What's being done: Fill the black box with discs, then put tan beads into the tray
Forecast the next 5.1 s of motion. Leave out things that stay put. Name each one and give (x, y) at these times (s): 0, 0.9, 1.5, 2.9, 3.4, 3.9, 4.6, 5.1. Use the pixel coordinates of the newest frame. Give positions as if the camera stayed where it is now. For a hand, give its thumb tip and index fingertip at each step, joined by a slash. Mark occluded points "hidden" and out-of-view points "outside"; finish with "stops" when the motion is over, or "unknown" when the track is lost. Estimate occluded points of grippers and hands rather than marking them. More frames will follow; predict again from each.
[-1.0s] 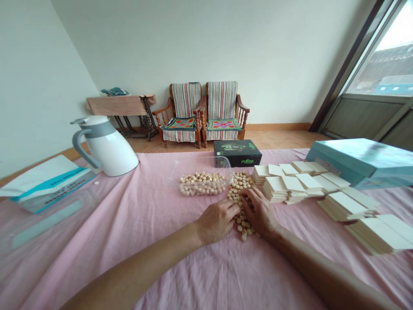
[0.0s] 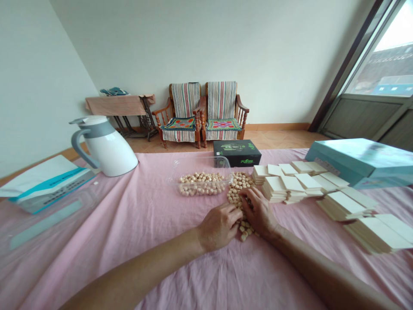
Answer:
left hand: (239, 225)/(240, 227) (247, 236)/(243, 239) (233, 208)/(232, 209) (229, 210)/(231, 216) (215, 177)/(218, 173) (229, 207)/(232, 209) (197, 186)/(196, 177) (187, 189)/(182, 193)
right hand: (244, 199)/(239, 197) (245, 199)/(239, 196) (245, 199)/(240, 196) (246, 198)/(240, 196) (245, 199)/(240, 196) (246, 198)/(240, 196) (239, 205)/(238, 201) (243, 191)/(239, 188)

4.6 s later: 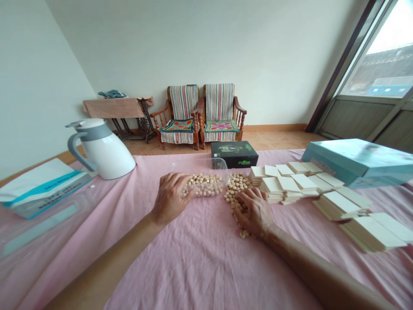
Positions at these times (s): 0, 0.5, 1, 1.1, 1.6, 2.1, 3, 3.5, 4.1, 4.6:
tan bead: hidden hidden hidden hidden hidden hidden (229, 183) (224, 166) hidden hidden
left hand: (194, 188)/(194, 179) (184, 191)/(180, 195) (181, 191)/(178, 194) stops
right hand: (237, 206)/(235, 202) (241, 192)/(236, 189) (234, 175)/(229, 176) (239, 182)/(234, 185) (235, 187)/(233, 189) (237, 185)/(235, 187) (235, 183)/(232, 185) (229, 168)/(227, 163) (230, 186)/(228, 188) (233, 169)/(230, 166)

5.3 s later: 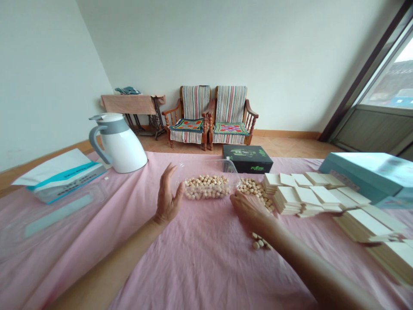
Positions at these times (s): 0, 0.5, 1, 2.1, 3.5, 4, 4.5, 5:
right hand: (242, 206)/(237, 209) (243, 191)/(237, 192) (246, 212)/(239, 214) (245, 206)/(239, 207) (247, 201)/(241, 201) (248, 221)/(240, 221) (246, 195)/(242, 199) (251, 210)/(243, 212)

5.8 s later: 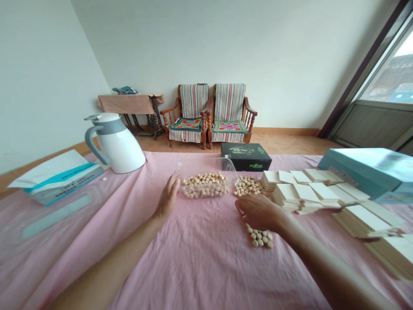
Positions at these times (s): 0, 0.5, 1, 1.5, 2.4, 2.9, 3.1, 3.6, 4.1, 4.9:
tan bead: hidden hidden hidden hidden hidden (249, 221) (236, 199) hidden hidden hidden
left hand: (176, 180)/(178, 171) (177, 180)/(178, 171) (177, 180)/(179, 170) (177, 180)/(178, 171) (219, 214)/(224, 208) (244, 224)/(251, 226) (231, 201)/(236, 203) (245, 228)/(251, 228) (247, 233)/(251, 233) (257, 242)/(265, 245)
right hand: (246, 214)/(243, 214) (237, 185)/(235, 185) (249, 212)/(244, 213) (242, 177)/(238, 180) (259, 199)/(253, 196) stops

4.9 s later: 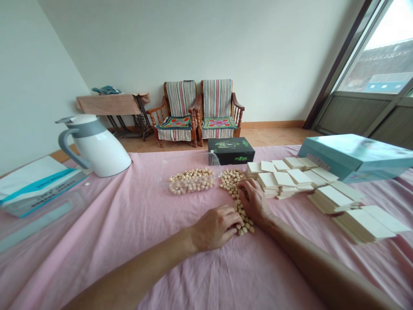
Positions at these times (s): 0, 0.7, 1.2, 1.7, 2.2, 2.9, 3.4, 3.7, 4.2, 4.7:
left hand: (238, 229)/(244, 231) (199, 173)/(201, 170) (234, 216)/(236, 216) (207, 178)/(210, 173) (233, 210)/(234, 212) (232, 210)/(238, 209) (217, 189)/(221, 189) (218, 189)/(223, 187) (236, 218)/(238, 219) (222, 193)/(225, 193)

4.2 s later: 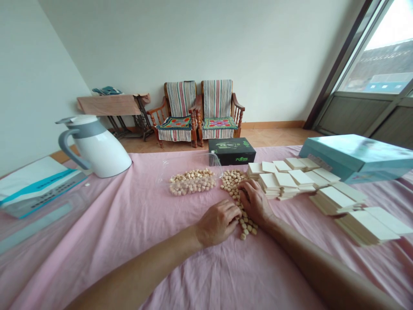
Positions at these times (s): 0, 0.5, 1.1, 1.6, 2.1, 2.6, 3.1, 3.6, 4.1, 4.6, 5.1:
left hand: (238, 219)/(240, 220) (223, 194)/(226, 194) (232, 217)/(235, 219) (233, 209)/(237, 210) (236, 220)/(241, 221) (230, 202)/(234, 202) (247, 233)/(247, 234) (231, 242)/(228, 230) (217, 188)/(217, 188) (244, 226)/(243, 224) (178, 173)/(180, 169)

